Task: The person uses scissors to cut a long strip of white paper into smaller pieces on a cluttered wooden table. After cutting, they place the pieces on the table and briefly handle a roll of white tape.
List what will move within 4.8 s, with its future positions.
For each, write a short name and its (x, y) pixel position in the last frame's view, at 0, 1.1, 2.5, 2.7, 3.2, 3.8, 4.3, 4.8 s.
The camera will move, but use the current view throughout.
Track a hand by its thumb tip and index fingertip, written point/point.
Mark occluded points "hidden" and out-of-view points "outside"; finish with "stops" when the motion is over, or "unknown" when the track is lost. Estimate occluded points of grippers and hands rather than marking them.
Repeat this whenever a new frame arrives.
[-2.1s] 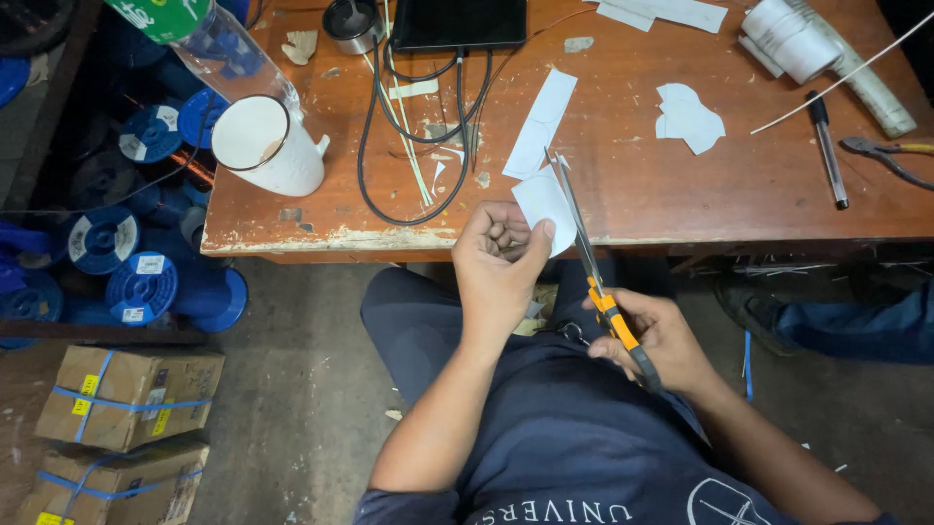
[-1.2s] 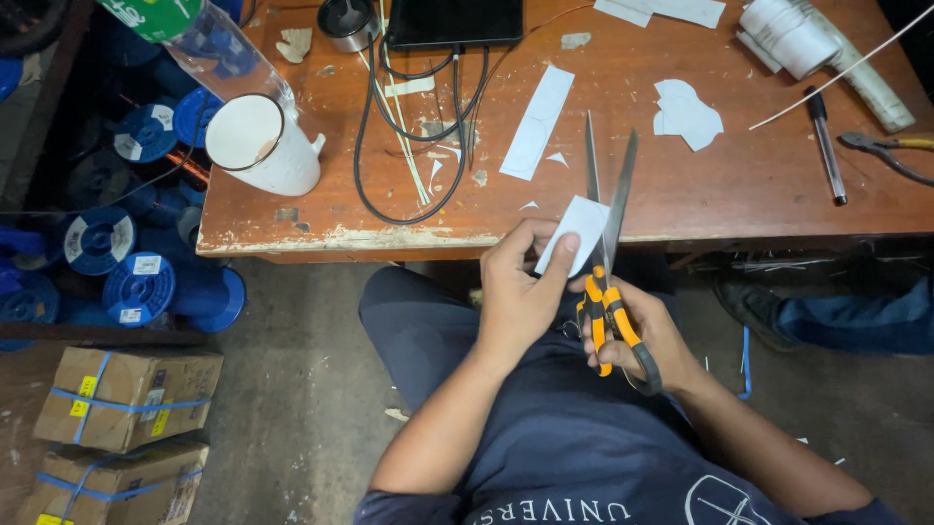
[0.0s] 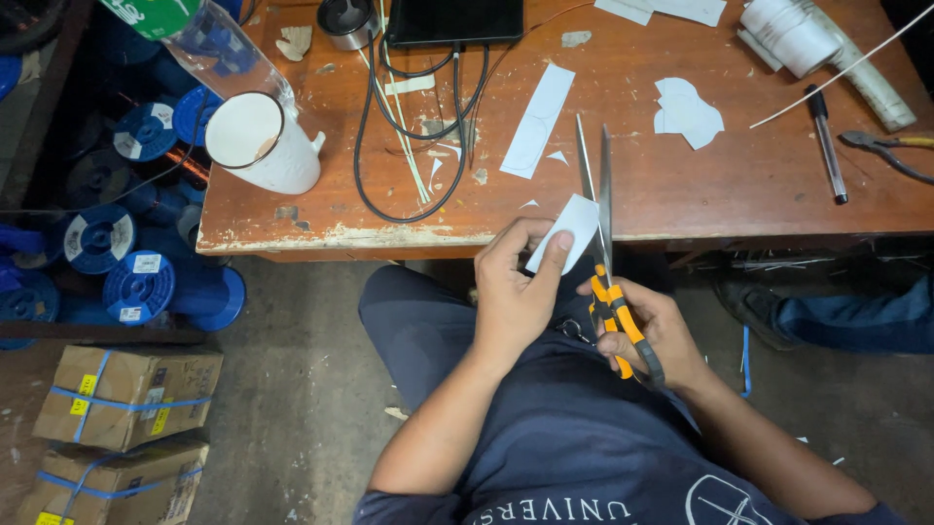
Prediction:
orange and black scissors: (606, 281) (599, 295) (637, 332) (755, 258) (839, 207) (813, 202) (687, 291) (640, 323)
small white paper piece: (569, 233) (543, 238) (663, 132) stops
long white paper strip: (537, 121) (537, 121) (537, 121) (529, 125) (535, 222) (541, 329) (497, 294) (436, 321)
left hand: (563, 234)/(562, 237) (545, 228)/(546, 232) (592, 102)/(586, 84) (537, 168)/(515, 136) (510, 278)/(504, 234) (520, 379)/(529, 374) (517, 349)/(486, 318) (458, 336)/(435, 327)
right hand: (594, 345)/(583, 293) (589, 350)/(582, 299) (639, 380)/(635, 330) (733, 311)/(754, 247) (851, 262)/(852, 215) (812, 249)/(824, 189) (689, 328)/(689, 275) (627, 395)/(605, 333)

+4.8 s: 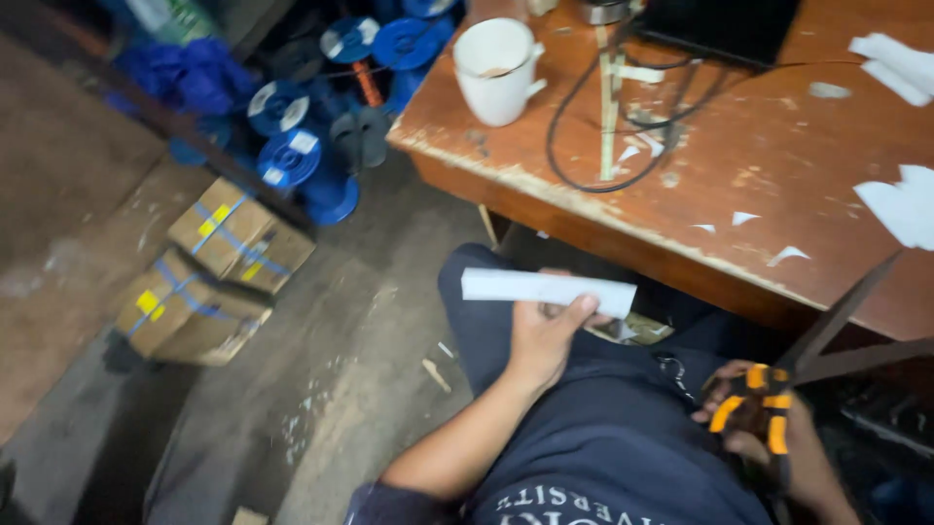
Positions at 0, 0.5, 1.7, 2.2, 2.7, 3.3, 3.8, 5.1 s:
orange and black scissors: (773, 379) (732, 336) (696, 315) (696, 313) (695, 318) (690, 324) stops
long white paper strip: (547, 290) (561, 257) (592, 274) (598, 278) (593, 272) (587, 263) (585, 253) (617, 212)
left hand: (593, 300)/(569, 284) (599, 245)/(584, 243) (676, 249)/(651, 255) (685, 249)/(655, 266) (679, 249)/(656, 258) (674, 252)/(654, 255) (669, 248)/(654, 245) (678, 244)/(654, 244)
right hand: (727, 439)/(723, 374) (701, 398)/(691, 334) (663, 380)/(672, 335) (666, 373)/(672, 336) (664, 371)/(670, 335) (660, 374)/(665, 344) (660, 372)/(666, 343) (664, 385)/(669, 352)

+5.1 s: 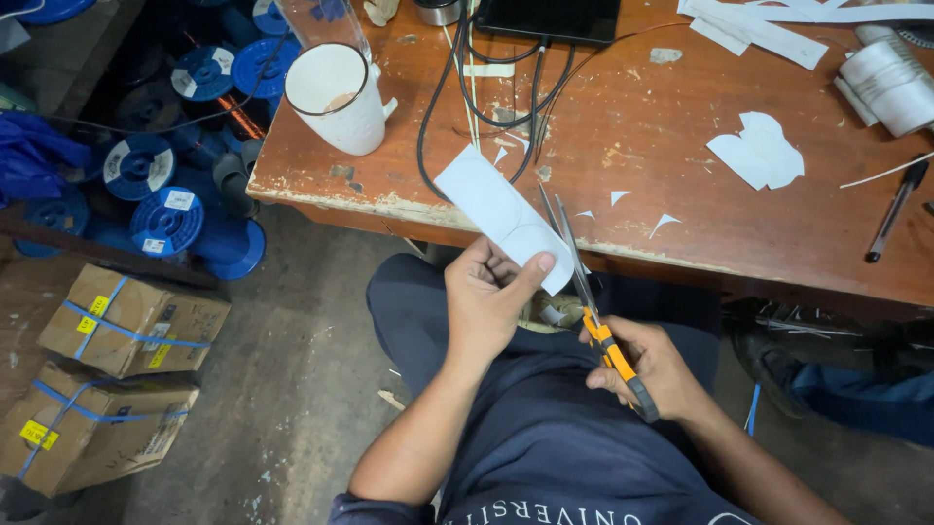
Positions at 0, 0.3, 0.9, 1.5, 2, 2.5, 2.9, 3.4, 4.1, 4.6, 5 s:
orange and black scissors: (594, 318) (591, 319) (589, 321) (598, 318) (600, 316) (595, 318) (595, 318) (593, 318) (596, 331) (609, 350) (581, 326)
long white paper strip: (504, 217) (509, 211) (523, 205) (557, 226) (557, 222) (556, 226) (559, 229) (560, 226) (565, 238) (574, 258) (532, 228)
left hand: (552, 253)/(533, 255) (545, 255)/(527, 263) (546, 252)/(530, 259) (568, 256)/(550, 274) (567, 258)/(554, 273) (558, 224)/(550, 251) (560, 223)/(549, 255) (562, 219)/(555, 238) (560, 193)/(552, 222) (569, 213)/(563, 236) (524, 179)/(526, 204)
right hand: (583, 382)/(581, 346) (583, 384)/(580, 350) (580, 381)/(579, 352) (581, 385)/(581, 333) (580, 371)/(580, 335) (577, 372)/(578, 338) (576, 369)/(578, 341) (573, 369)/(575, 342) (571, 373)/(576, 337) (575, 364)/(579, 333) (581, 394)/(576, 349)

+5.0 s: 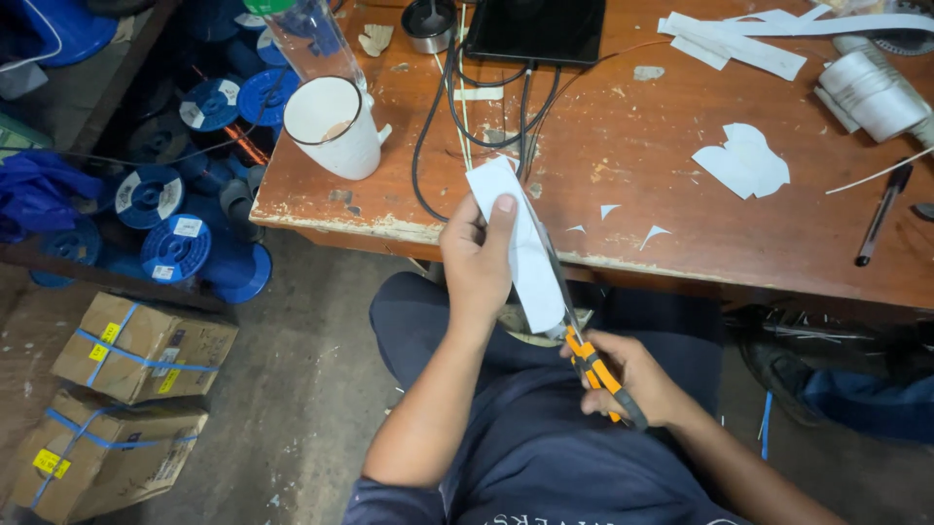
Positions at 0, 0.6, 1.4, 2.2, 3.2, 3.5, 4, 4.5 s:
orange and black scissors: (575, 338) (607, 334) (605, 298) (607, 271) (616, 303) stops
long white paper strip: (520, 245) (483, 222) (577, 280) (591, 289) (549, 274) (575, 302) (591, 302) (591, 300)
left hand: (509, 198)/(512, 222) (488, 188)/(480, 191) (571, 232)/(559, 249) (581, 238)/(569, 261) (548, 242)/(550, 247) (588, 255)/(580, 273) stops
right hand: (577, 407)/(572, 362) (610, 410)/(600, 371) (582, 341)/(577, 309) (573, 339)/(575, 293) (595, 369)/(590, 330) (588, 370)/(585, 338) (590, 370)/(582, 330) (590, 363)/(584, 334)

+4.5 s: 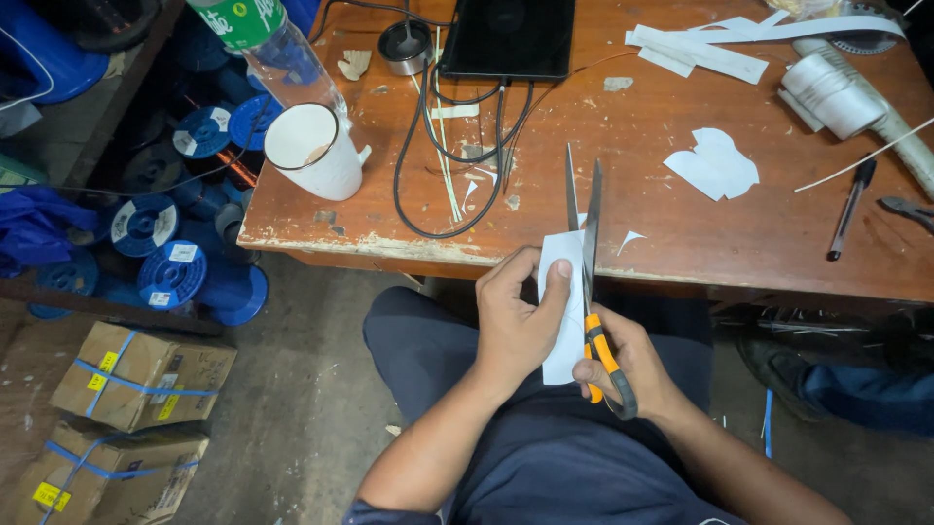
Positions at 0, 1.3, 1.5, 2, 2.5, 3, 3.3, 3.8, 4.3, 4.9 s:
orange and black scissors: (591, 309) (585, 318) (584, 319) (581, 324) (587, 329) (619, 318) (603, 331) (589, 318) stops
long white paper strip: (563, 308) (511, 329) (506, 329) (489, 328) (471, 320) (541, 248) (553, 243) (572, 256) stops
left hand: (561, 258)/(559, 284) (528, 279)/(526, 298) (527, 280)/(523, 298) (516, 279)/(507, 295) (509, 280)/(507, 289) (499, 246)/(475, 252) (516, 256)/(477, 240) (544, 268)/(518, 255) (550, 270)/(519, 256) (542, 264)/(511, 247)
right hand: (569, 369)/(565, 341) (578, 389)/(572, 340) (578, 390)/(571, 344) (579, 392)/(571, 350) (576, 389)/(572, 356) (605, 386)/(588, 335) (585, 399)/(575, 347) (574, 388)/(571, 333) (569, 392)/(566, 333) (571, 380)/(567, 328)

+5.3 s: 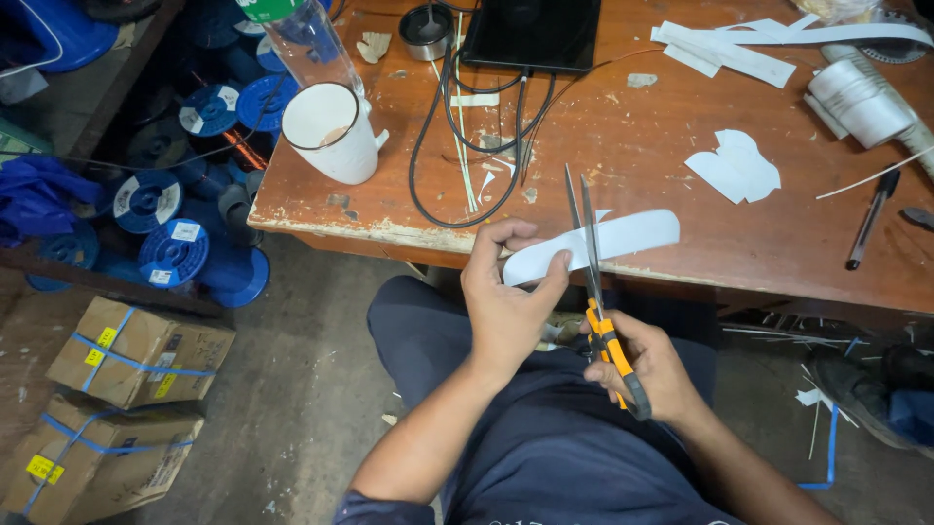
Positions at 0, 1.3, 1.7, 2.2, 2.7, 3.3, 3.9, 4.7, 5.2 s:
orange and black scissors: (598, 309) (602, 310) (602, 309) (600, 309) (597, 309) (602, 295) (607, 275) (651, 301) (670, 323)
long white paper strip: (591, 245) (592, 265) (584, 261) (563, 245) (560, 237) (568, 207) (580, 169) (681, 142) (706, 178)
left hand: (563, 254)/(530, 232) (565, 260)/(521, 192) (560, 258)/(514, 188) (555, 246)/(505, 176) (551, 238)/(505, 167) (563, 210)/(525, 137) (580, 172)/(558, 119) (685, 133)/(689, 104) (616, 318)/(615, 243)
right hand: (583, 373)/(579, 323) (588, 375)/(583, 322) (588, 372)/(582, 323) (587, 373)/(583, 326) (584, 369)/(581, 328) (586, 347)/(586, 312) (586, 313)/(589, 297) (641, 357)/(618, 322) (651, 380)/(638, 335)

